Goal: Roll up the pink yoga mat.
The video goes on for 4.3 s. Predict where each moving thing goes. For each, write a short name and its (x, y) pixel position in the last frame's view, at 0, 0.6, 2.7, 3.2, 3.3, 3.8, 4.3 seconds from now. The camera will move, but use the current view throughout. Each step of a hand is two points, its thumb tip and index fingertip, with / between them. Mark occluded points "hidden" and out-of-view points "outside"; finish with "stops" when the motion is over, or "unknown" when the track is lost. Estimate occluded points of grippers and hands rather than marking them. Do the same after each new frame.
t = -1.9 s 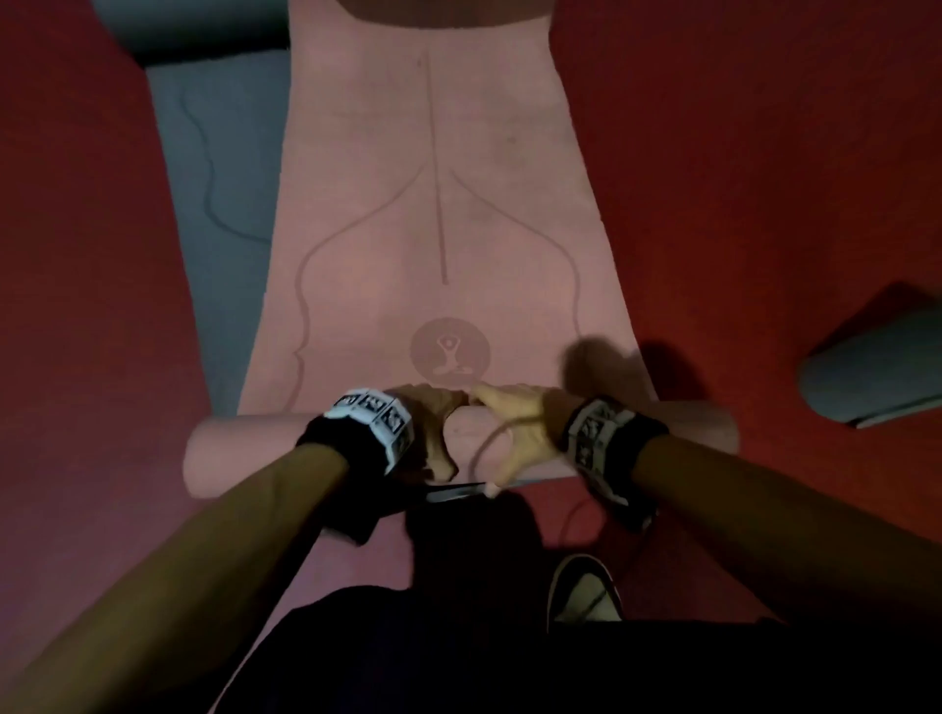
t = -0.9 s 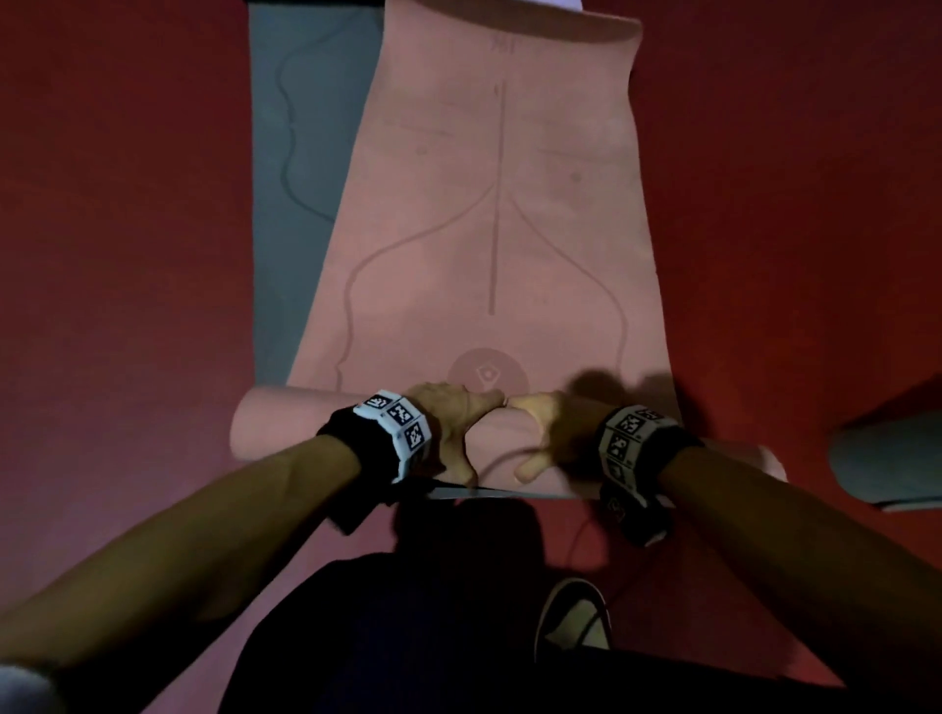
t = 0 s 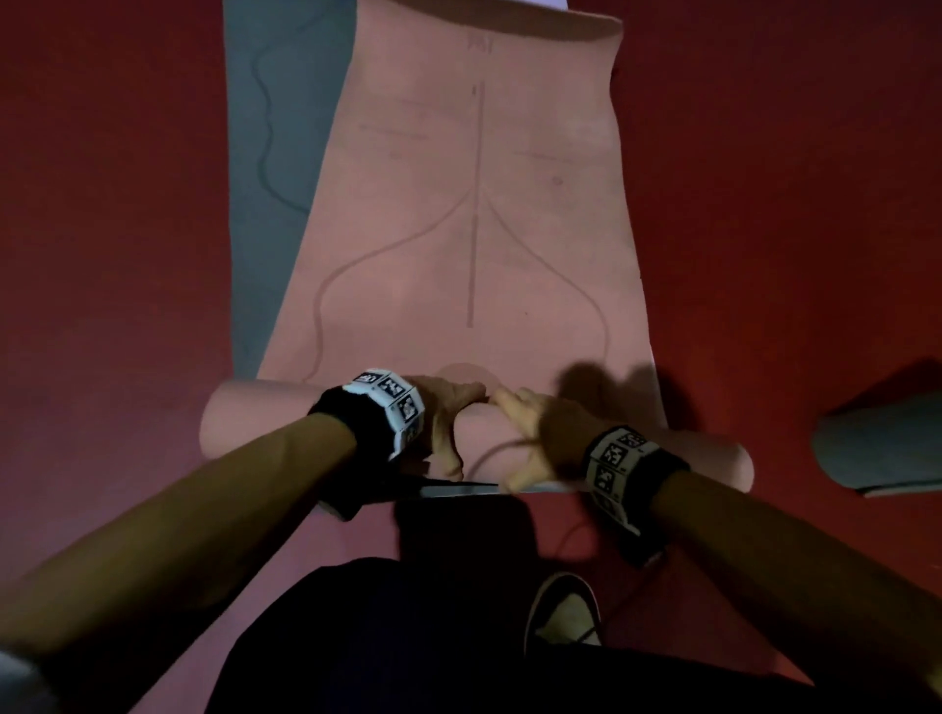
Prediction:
pink yoga mat: (471, 287) (473, 287) (452, 286) (455, 286) (452, 286) (443, 293) (435, 299)
left hand: (453, 477)/(484, 413) (461, 479)/(478, 403) (447, 420)/(451, 393) (431, 447)/(440, 416) (461, 483)/(460, 406) (455, 496)/(465, 416) (447, 482)/(452, 416)

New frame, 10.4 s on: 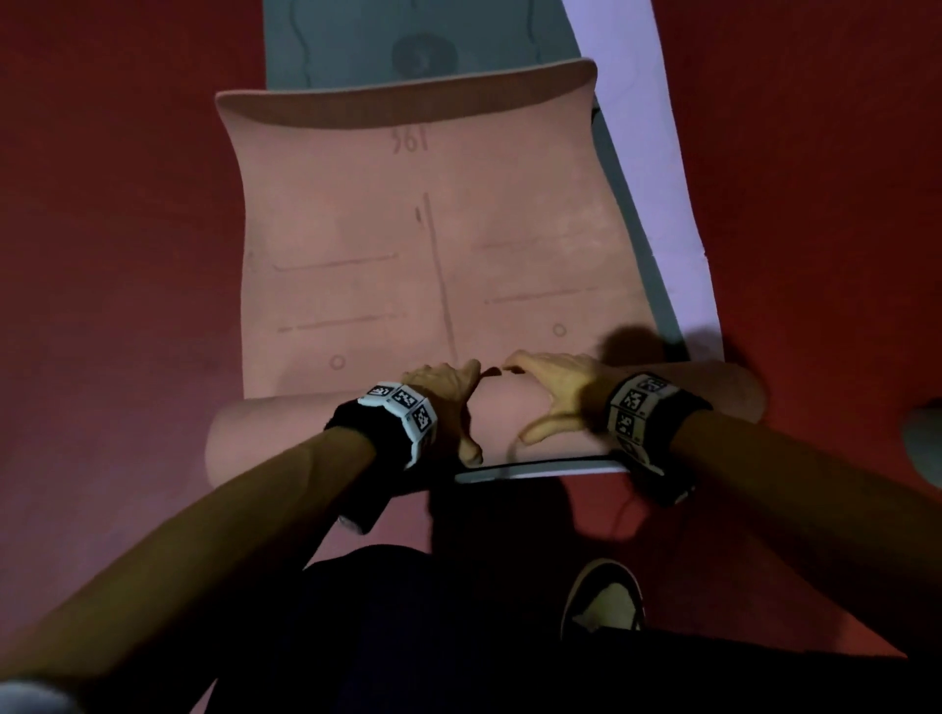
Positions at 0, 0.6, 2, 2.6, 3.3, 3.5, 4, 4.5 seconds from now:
pink yoga mat: (449, 302) (446, 294) (441, 305) (451, 320) (449, 336) (451, 327) (452, 323) (445, 327)
left hand: (478, 465)/(472, 384) (477, 435)/(480, 368) (469, 430)/(481, 333) (462, 439)/(482, 358) (469, 455)/(484, 372) (473, 449)/(487, 364) (483, 435)/(488, 343) (484, 429)/(488, 334)
right hand: (571, 421)/(564, 387) (523, 439)/(499, 347) (512, 439)/(498, 333) (510, 441)/(503, 353) (531, 447)/(506, 375) (520, 450)/(506, 341) (523, 434)/(515, 342) (530, 424)/(514, 352)

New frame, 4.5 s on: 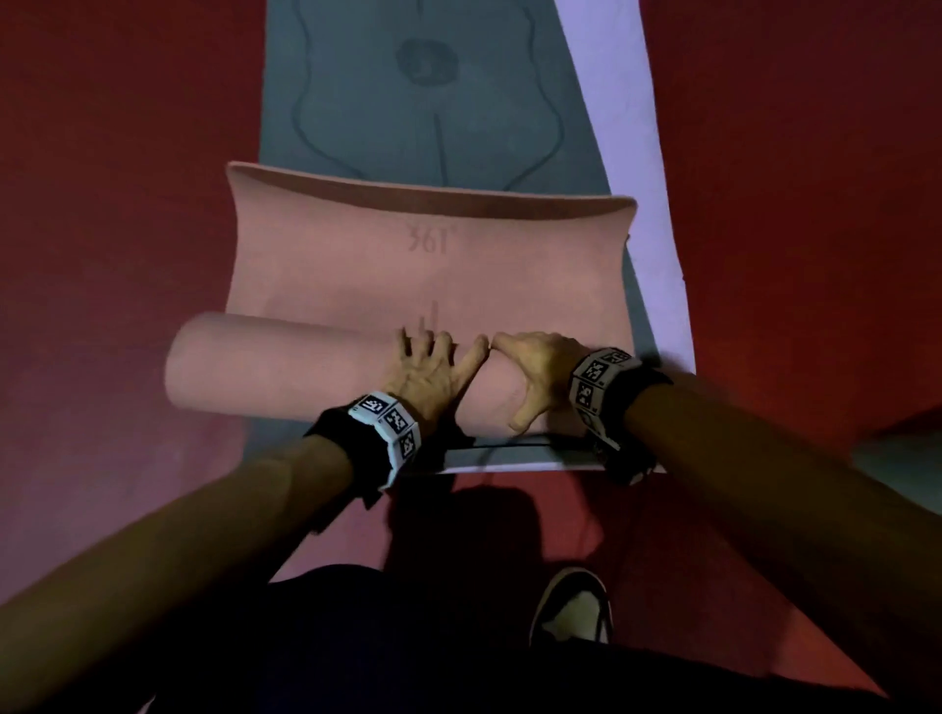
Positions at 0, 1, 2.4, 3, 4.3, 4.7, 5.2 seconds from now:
pink yoga mat: (434, 327) (446, 326) (465, 358) (466, 386) (465, 386) (460, 392) (464, 376)
left hand: (466, 432)/(477, 337) (460, 410)/(480, 326) (450, 414)/(467, 332) (443, 442)/(462, 349) (432, 433)/(452, 326) (444, 434)/(438, 352) (469, 409)/(446, 343)
right hand: (513, 429)/(501, 357) (497, 426)/(500, 327) (492, 419)/(500, 345) (492, 435)/(486, 347) (501, 342)/(492, 334) (458, 405)/(467, 355) (458, 436)/(466, 338)

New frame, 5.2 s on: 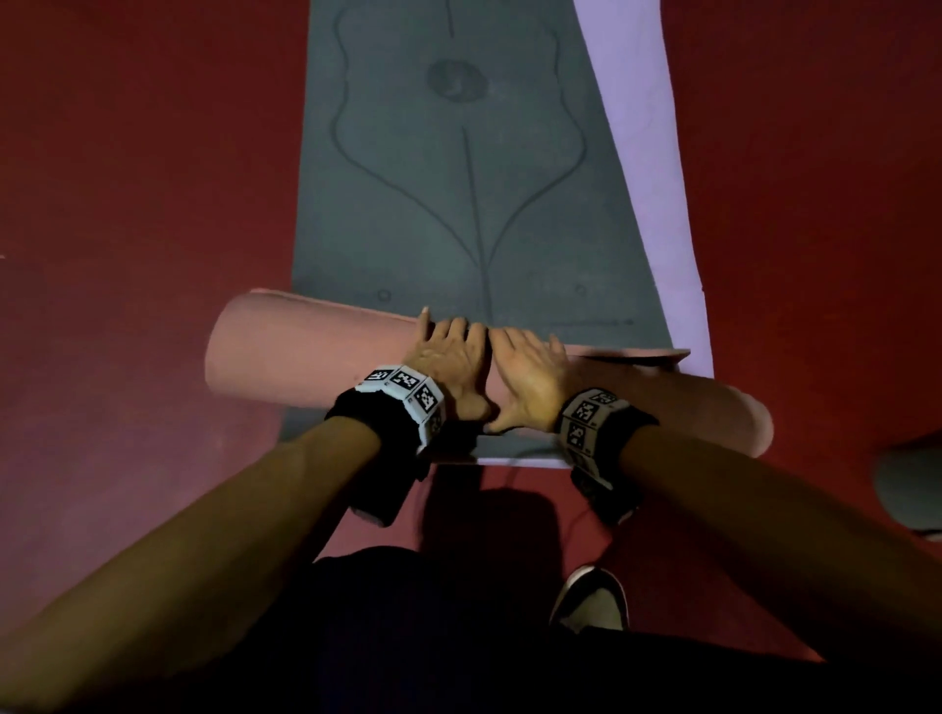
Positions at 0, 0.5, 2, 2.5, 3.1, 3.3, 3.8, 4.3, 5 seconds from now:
pink yoga mat: (489, 375) (465, 61) outside outside outside outside outside outside outside
left hand: (493, 407)/(473, 344) (527, 22)/outside outside unknown
right hand: (482, 433)/(491, 340) (510, 164)/(549, 102) outside unknown

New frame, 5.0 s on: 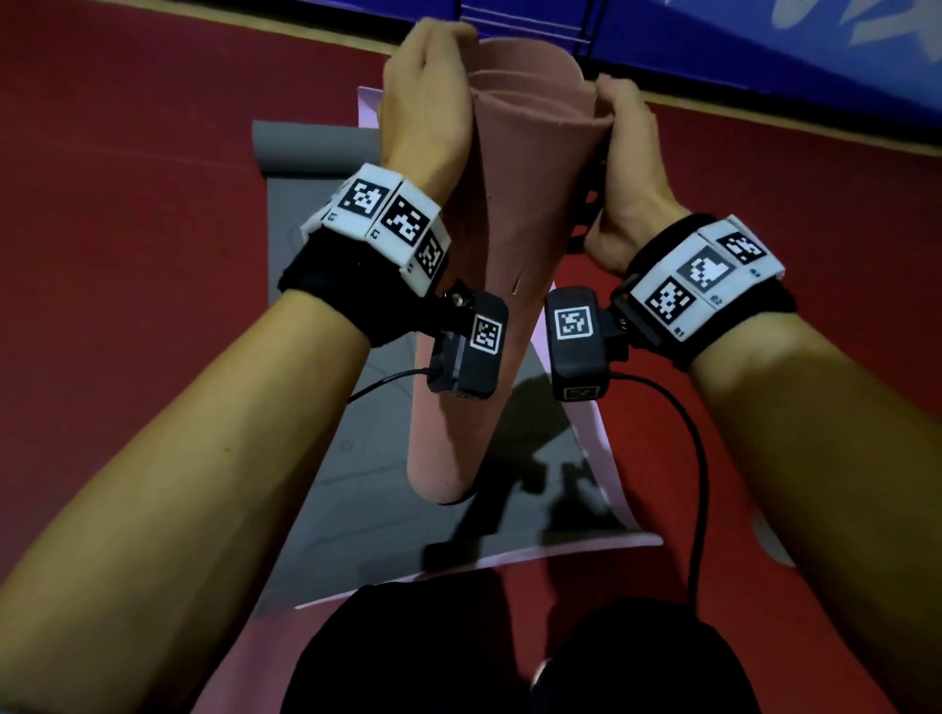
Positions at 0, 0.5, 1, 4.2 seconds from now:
pink yoga mat: (493, 265) (499, 300) (491, 295) outside
left hand: (452, 43)/(484, 54) (469, 114)/(504, 106) (503, 134)/(502, 110) outside
right hand: (596, 83)/(544, 126) (604, 143)/(548, 164) (599, 134)/(549, 154) outside

